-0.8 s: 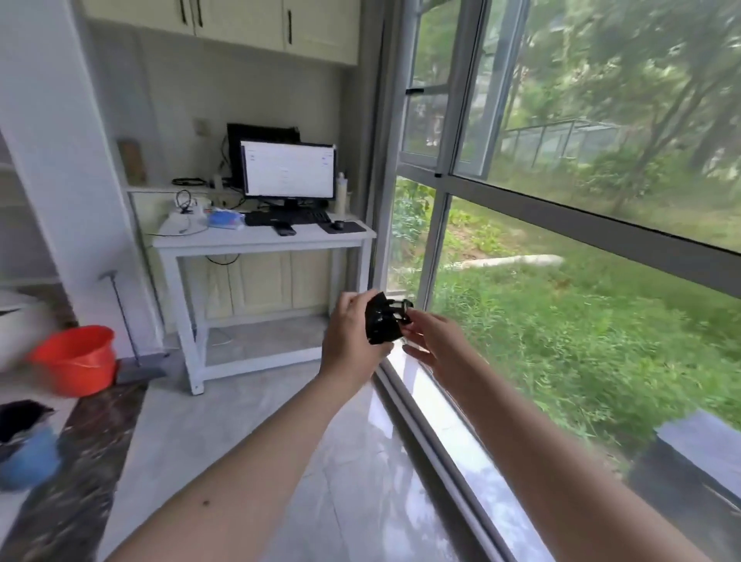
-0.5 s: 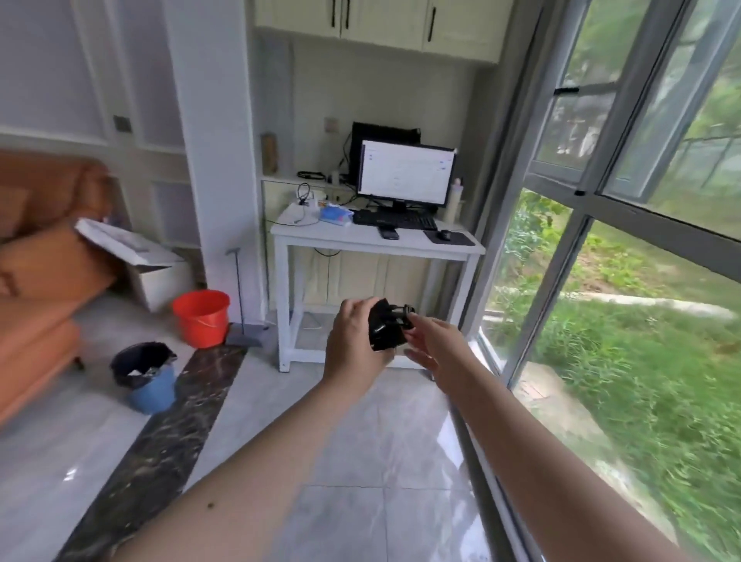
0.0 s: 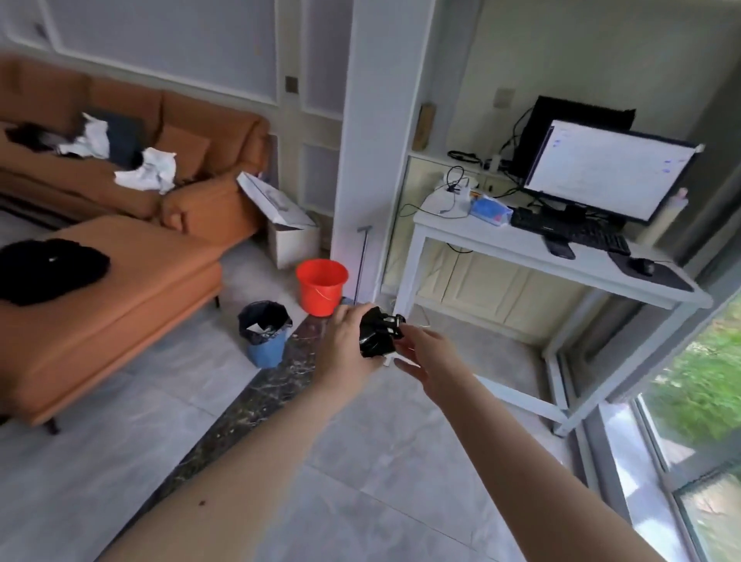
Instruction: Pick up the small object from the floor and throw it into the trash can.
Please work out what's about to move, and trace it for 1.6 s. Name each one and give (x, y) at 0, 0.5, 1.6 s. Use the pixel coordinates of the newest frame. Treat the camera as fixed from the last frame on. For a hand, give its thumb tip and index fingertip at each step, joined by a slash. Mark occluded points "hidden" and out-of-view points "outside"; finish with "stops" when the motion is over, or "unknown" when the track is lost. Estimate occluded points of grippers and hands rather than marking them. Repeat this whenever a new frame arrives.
small black clip-like object: (379, 331) (305, 268) (255, 267)
left hand: (383, 353)/(374, 305) (310, 283)/(303, 256) (260, 268)/(252, 268)
right hand: (400, 327)/(396, 332) (319, 262)/(314, 264) (270, 264)/(270, 269)

